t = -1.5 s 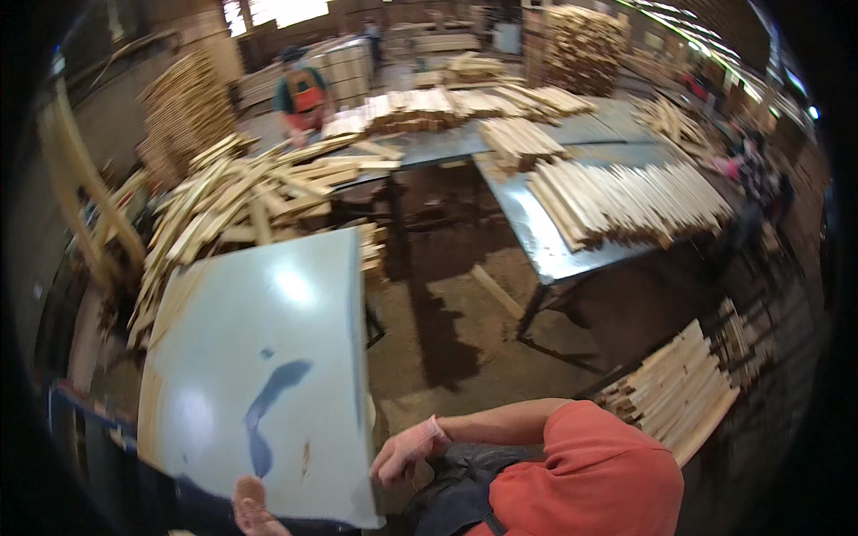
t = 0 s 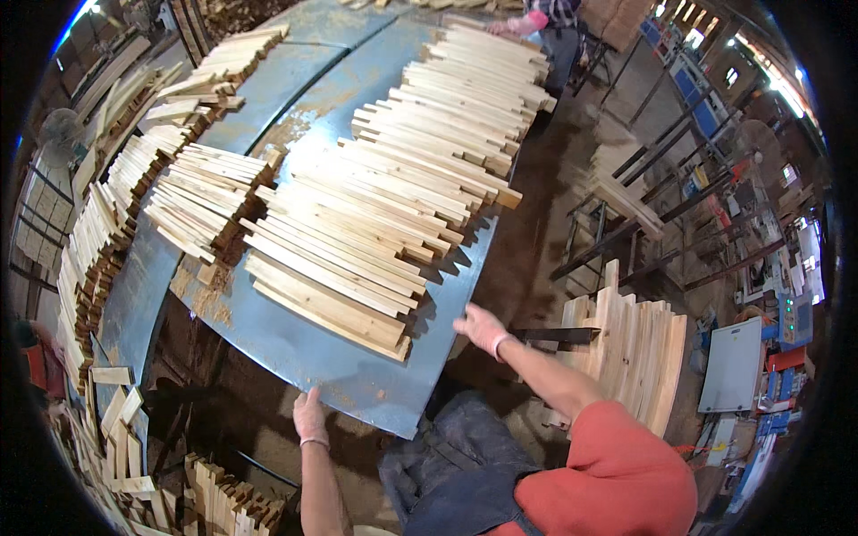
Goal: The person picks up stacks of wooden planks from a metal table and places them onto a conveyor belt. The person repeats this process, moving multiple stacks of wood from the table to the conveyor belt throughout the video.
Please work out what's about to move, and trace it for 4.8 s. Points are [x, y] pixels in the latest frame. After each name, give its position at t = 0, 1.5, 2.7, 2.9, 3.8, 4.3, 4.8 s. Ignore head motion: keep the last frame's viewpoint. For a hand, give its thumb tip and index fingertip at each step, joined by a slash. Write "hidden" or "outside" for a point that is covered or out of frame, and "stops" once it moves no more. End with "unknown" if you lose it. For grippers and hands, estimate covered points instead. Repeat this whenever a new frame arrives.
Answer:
bundle of pale wooden planks: [353, 248] [358, 251] [399, 493] outside outside outside outside
left hand: [314, 385]/[317, 389] [316, 321]/[305, 323] outside/[403, 525] outside outside outside outside
right hand: [455, 320]/[463, 306] [421, 196]/[417, 199] [417, 362]/[419, 360] [397, 451]/[401, 446] outside outside outside

